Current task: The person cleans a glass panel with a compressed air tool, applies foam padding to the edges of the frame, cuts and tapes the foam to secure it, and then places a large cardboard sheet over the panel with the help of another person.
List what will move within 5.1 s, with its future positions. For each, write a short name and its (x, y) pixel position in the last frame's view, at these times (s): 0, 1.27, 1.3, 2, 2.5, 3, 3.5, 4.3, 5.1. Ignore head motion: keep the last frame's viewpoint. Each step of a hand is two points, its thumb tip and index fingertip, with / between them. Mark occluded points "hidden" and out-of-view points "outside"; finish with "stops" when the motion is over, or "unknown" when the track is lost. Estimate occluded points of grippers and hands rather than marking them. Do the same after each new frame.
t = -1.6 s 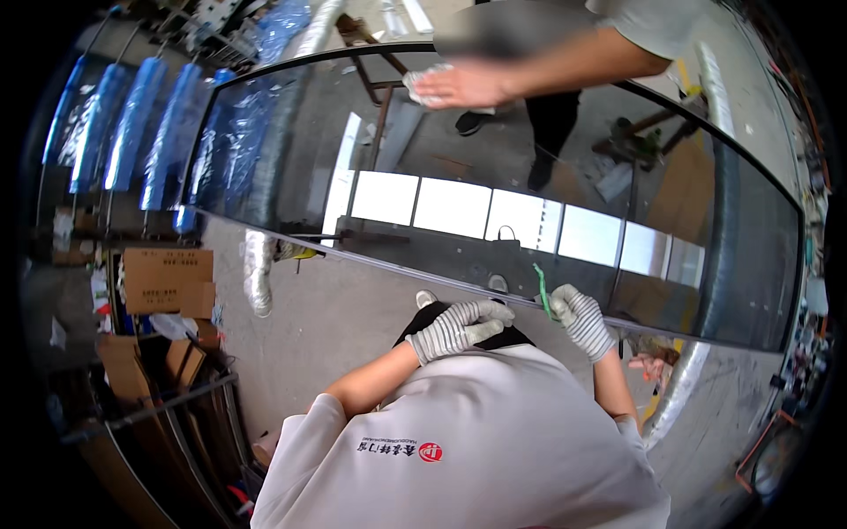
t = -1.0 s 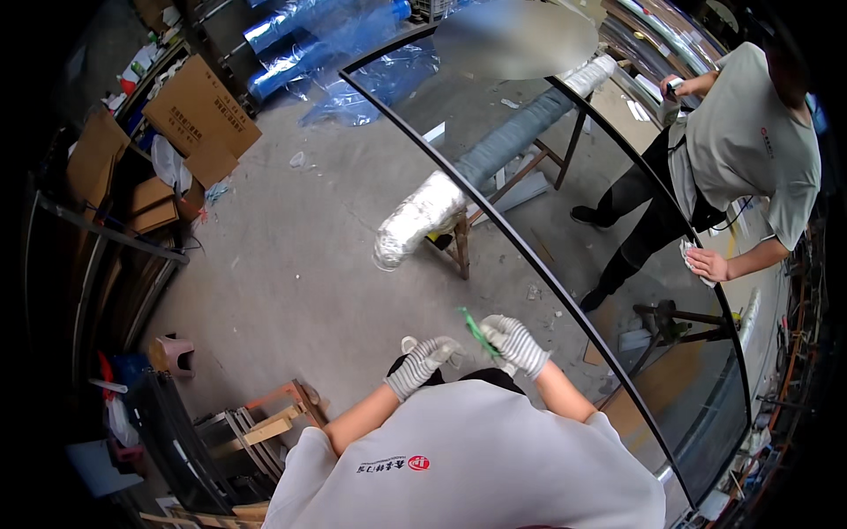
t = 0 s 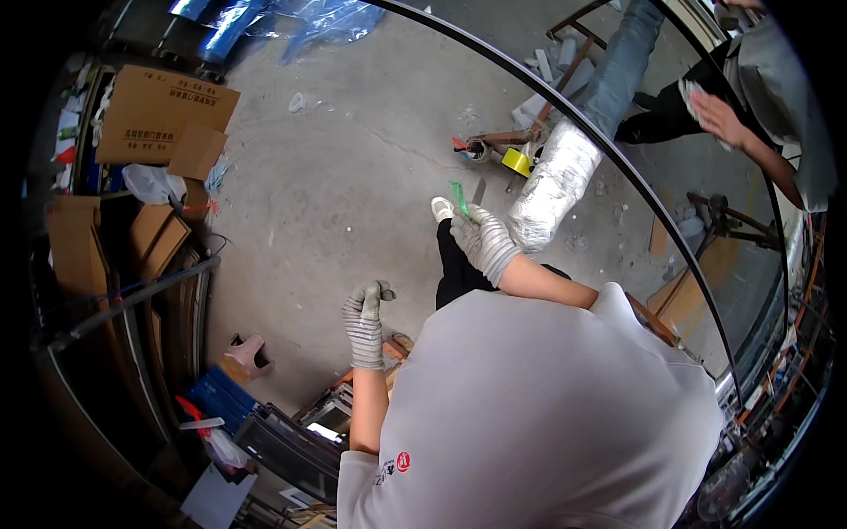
black air blow gun with blue hose: hidden hidden hidden (50, 348) hidden (123, 167) (264, 198) (570, 75) (696, 312)
left hand: (373, 286)/(386, 289) (182, 233)/(190, 231) (175, 233)/(182, 231) (85, 325)/(87, 335) (41, 329)/(42, 324) (119, 217)/(125, 204) (237, 205)/(256, 213) (357, 173)/(355, 165) (524, 208)/(520, 206)
right hand: (471, 200)/(462, 204) (390, 126)/(385, 134) (375, 116)/(370, 123) (201, 150)/(204, 149) (222, 221)/(234, 215) (170, 224)/(188, 204) (266, 199)/(255, 204) (565, 86)/(544, 101) (686, 301)/(665, 297)

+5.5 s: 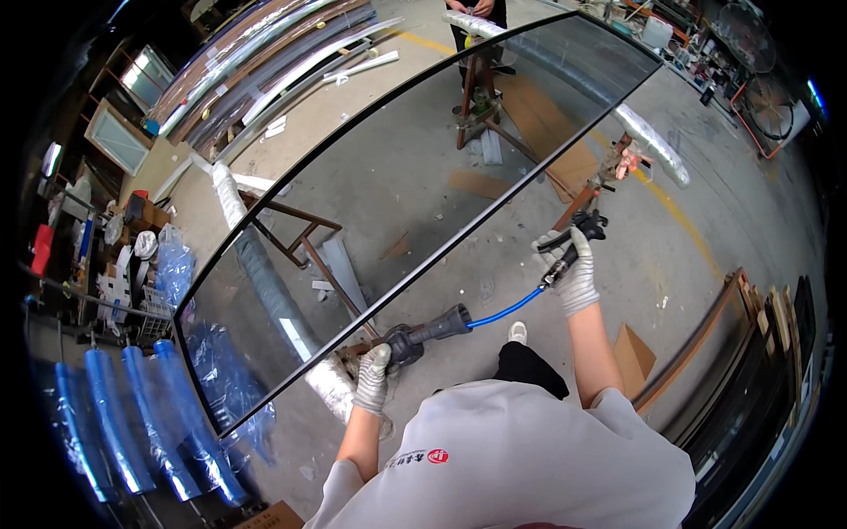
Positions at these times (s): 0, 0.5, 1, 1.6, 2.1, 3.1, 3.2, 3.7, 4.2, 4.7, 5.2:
black air blow gun with blue hose: (580, 235) (473, 141) (546, 85) (637, 67) (589, 32) (561, 43) (532, 60) (475, 205) (510, 417) (448, 493) outside
left hand: (386, 347)/(398, 354) (453, 307)/(450, 323) (436, 189)/(454, 210) (546, 112)/(540, 114) (570, 93)/(565, 93) (567, 142)/(551, 144) (573, 147)/(557, 153) (561, 279)/(539, 293) (538, 495)/(532, 484) (527, 520)/(525, 508) outside
right hand: (577, 227)/(555, 234) (476, 154)/(475, 168) (551, 98)/(534, 105) (633, 86)/(622, 90) (581, 51)/(576, 58) (567, 57)/(566, 63) (539, 72)/(544, 79) (481, 196)/(488, 225) (512, 394)/(499, 391) (442, 434)/(439, 430) (406, 518)/(404, 517)

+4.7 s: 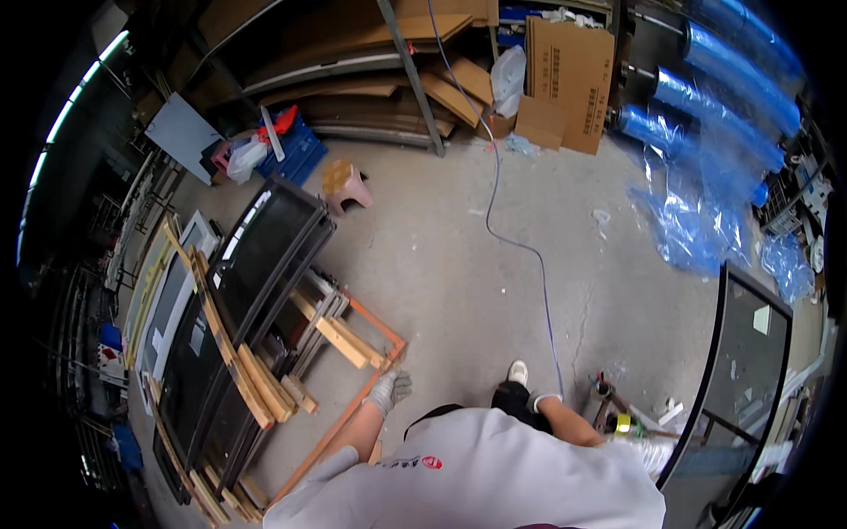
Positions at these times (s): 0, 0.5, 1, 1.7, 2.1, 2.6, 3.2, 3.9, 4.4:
black air blow gun with blue hose: (501, 383) (505, 280) (505, 98) outside outside hidden hidden hidden hidden
dark-framed glass panel: (735, 397) (735, 397) (735, 397) (735, 397) (735, 397) (735, 397) (735, 397) (735, 397) (683, 450)
left hand: (397, 367)/(408, 375) (409, 285)/(415, 289) (481, 131)/(477, 131) outside outside (553, 9)/(555, 4) (664, 87)/(670, 87) (714, 168)/(714, 172) (710, 176)/(707, 180)
right hand: (527, 407)/(530, 402) (513, 290)/(514, 285) (482, 89)/(488, 92) (512, 92)/(511, 97) (511, 121)/(511, 131) (557, 178)/(550, 183) (599, 217)/(592, 220) (706, 281)/(711, 292) (724, 300)/(730, 315)

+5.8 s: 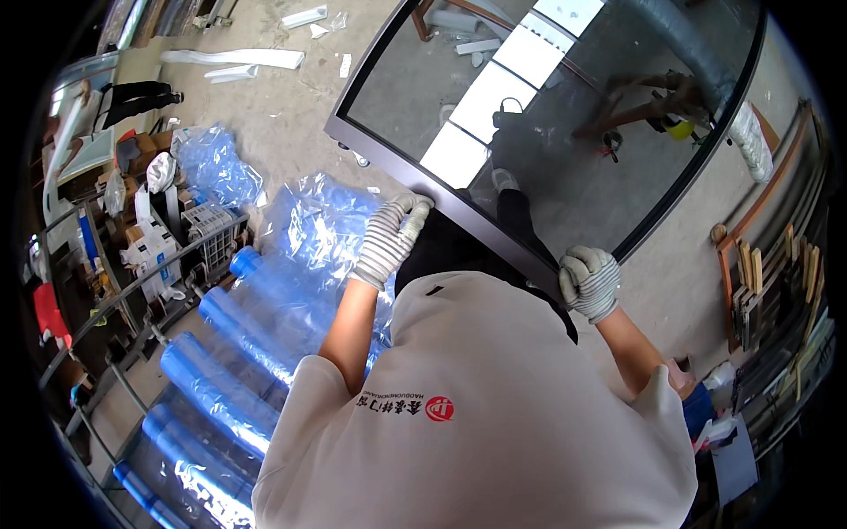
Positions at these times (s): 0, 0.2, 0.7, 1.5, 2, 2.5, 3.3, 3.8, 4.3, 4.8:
dark-framed glass panel: (596, 93) (596, 81) outside stops
long white foam strip: hidden hidden hidden hidden hidden hidden hidden outside (731, 42) hidden
left hand: (423, 208)/(426, 205) (419, 198)/(422, 192) (304, 203)/(313, 197) (441, 247)/(444, 237) (462, 262)/(461, 248) (422, 227)/(419, 206) unknown
right hand: (565, 269)/(567, 264) (565, 269)/(567, 263) (526, 202)/(544, 157) (546, 134)/(568, 91) (578, 195)/(603, 158) (569, 221)/(575, 202) (679, 199)/(685, 177) (663, 186)/(663, 166) (655, 210)/(653, 195) (753, 192)/(715, 159)

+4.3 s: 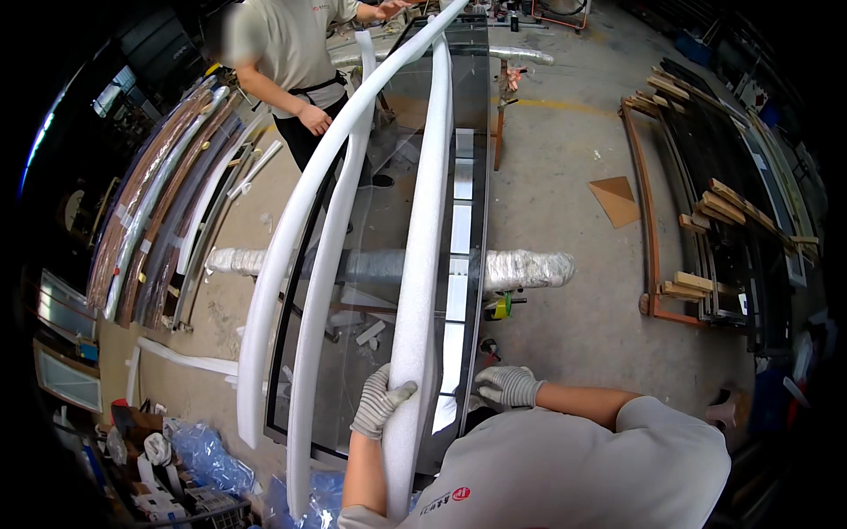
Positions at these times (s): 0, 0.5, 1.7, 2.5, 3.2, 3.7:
long white foam strip: (421, 251) (461, 278) (538, 192) (546, 238) (469, 325) (440, 382)
left hand: (417, 385)/(411, 370) (461, 380)/(480, 348) (478, 373)/(483, 373) (523, 415)/(473, 400) (511, 404)/(517, 392) (472, 429)/(417, 414)
right hand: (484, 391)/(482, 381) (526, 315)/(496, 322) (542, 154)/(538, 139) (542, 158)/(537, 156) (507, 343)/(482, 350) (494, 360)/(493, 350)

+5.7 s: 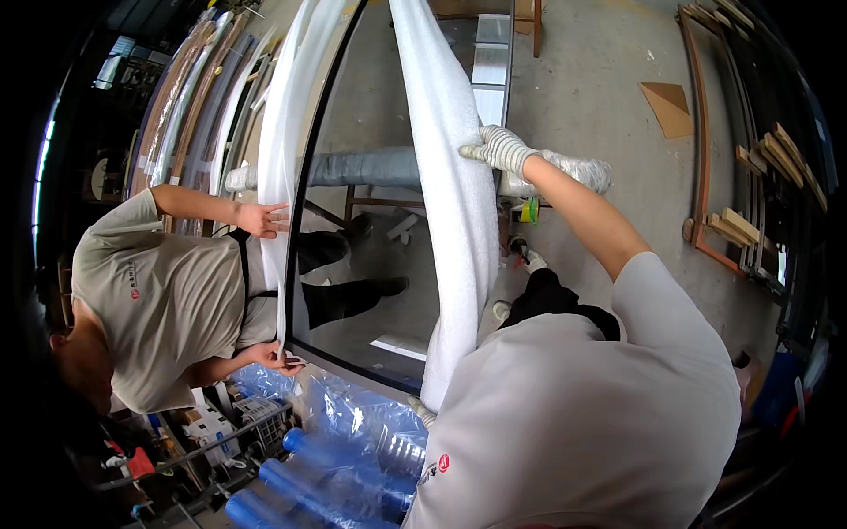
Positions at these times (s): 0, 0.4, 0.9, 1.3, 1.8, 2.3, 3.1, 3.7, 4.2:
dark-framed glass panel: (390, 145) (390, 145) (364, 137) (357, 152) (300, 194) (342, 193) (394, 109) stops
long white foam strip: (453, 165) (507, 175) (492, 138) (508, 156) (491, 160) (497, 158) (487, 126) (483, 76) (500, 31)
left hand: (411, 402)/(429, 392) (401, 422)/(421, 407) (375, 438)/(398, 413) (378, 439)/(393, 420) (396, 430)/(412, 414) (423, 408)/(438, 390) (465, 306)/(428, 307) (498, 133)/(446, 128) (516, 76)/(467, 56)
right hand: (465, 152)/(478, 144) (538, 173)/(548, 157) (477, 148)/(479, 138) (514, 106)/(516, 112) (500, 72)/(507, 73) (497, 100)/(521, 76) (495, 115)/(514, 93) (657, 144)/(651, 148) (607, 82)/(605, 90)

